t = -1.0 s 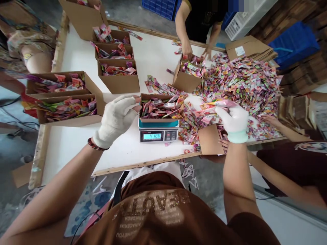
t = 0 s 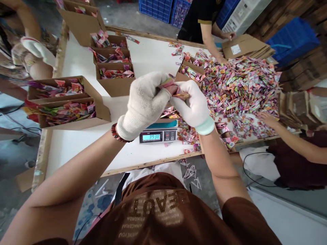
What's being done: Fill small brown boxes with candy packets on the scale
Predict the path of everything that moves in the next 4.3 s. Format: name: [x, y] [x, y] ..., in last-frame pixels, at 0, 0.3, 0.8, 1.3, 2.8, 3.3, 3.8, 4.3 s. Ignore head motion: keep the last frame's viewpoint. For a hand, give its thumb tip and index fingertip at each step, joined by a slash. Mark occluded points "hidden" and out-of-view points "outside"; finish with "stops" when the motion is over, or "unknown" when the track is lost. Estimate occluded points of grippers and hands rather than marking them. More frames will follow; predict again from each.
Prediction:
small brown candy box: [162, 116] [162, 116] [162, 116] [162, 116] [162, 116] [110, 140] hidden hidden
small brown candy box: [219, 137] [219, 137] [219, 137] [219, 137] [214, 137] [180, 110] [156, 102] [156, 103]
left hand: [172, 85]/[166, 95] [171, 98]/[173, 87] [148, 99]/[152, 97] [174, 99]/[170, 106] [195, 112]/[189, 97] [107, 152]/[117, 150] unknown
right hand: [173, 98]/[173, 95] [210, 97]/[210, 97] [191, 91]/[185, 93] [189, 92]/[183, 88] [218, 141]/[219, 141] [184, 122]/[184, 123] [172, 111]/[172, 106] [165, 110]/[159, 101]

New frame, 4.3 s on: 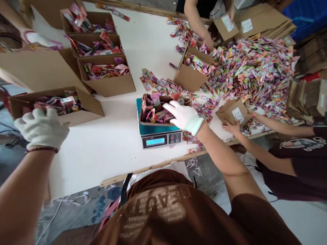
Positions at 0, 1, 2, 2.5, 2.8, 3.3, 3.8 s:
small brown candy box: [161, 112] [165, 120] stops
right hand: [171, 119]/[163, 108] [195, 115]/[197, 95] [155, 114]/[145, 112] [233, 105]/[229, 103] [211, 107]/[212, 94] [179, 101]/[177, 101] [184, 107]/[180, 108]

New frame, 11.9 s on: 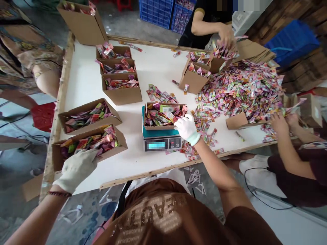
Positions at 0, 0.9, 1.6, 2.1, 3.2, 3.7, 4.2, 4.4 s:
small brown candy box: [165, 116] [164, 125] stops
right hand: [174, 127]/[175, 128] [165, 123]/[168, 113] [206, 115]/[212, 118] [182, 119]/[185, 116] [202, 124]/[203, 119] unknown

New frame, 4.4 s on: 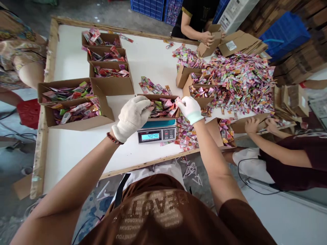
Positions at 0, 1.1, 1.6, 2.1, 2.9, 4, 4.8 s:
small brown candy box: [161, 109] [123, 122] [74, 131] [65, 110] [67, 106] stops
small brown candy box: [221, 133] [204, 118] [154, 105] [156, 106] [156, 106] [156, 106] [156, 103]
left hand: [152, 107]/[152, 107] [134, 136]/[132, 131] [83, 140]/[86, 140] [88, 120]/[85, 114] [126, 148]/[125, 143] [140, 108]/[141, 105] [138, 111]/[138, 111]
right hand: [178, 101]/[183, 106] [207, 131]/[212, 134] [165, 115]/[164, 113] [162, 100]/[159, 94] [203, 112]/[205, 104] [203, 115]/[202, 113] [181, 100]/[179, 99]

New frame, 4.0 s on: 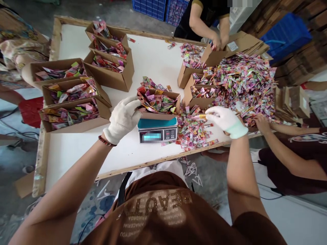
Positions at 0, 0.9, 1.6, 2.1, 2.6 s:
small brown candy box: [159, 106] [158, 103] [111, 115] [78, 123] [76, 120]
small brown candy box: [199, 95] [199, 95] [199, 92] [158, 111] [159, 110]
right hand: [205, 115]/[203, 113] [183, 101]/[181, 100] [205, 97]/[205, 98] [163, 117]/[163, 117] [183, 110]/[180, 100]

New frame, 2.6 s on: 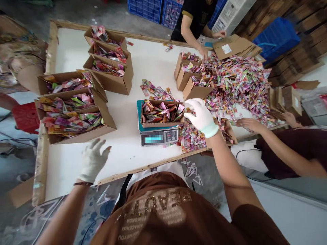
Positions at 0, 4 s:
small brown candy box: [162, 114] [84, 149]
small brown candy box: [224, 133] [161, 110]
left hand: [110, 146]/[105, 141] [94, 155]/[98, 151]
right hand: [186, 113]/[183, 103] [171, 118]/[169, 113]

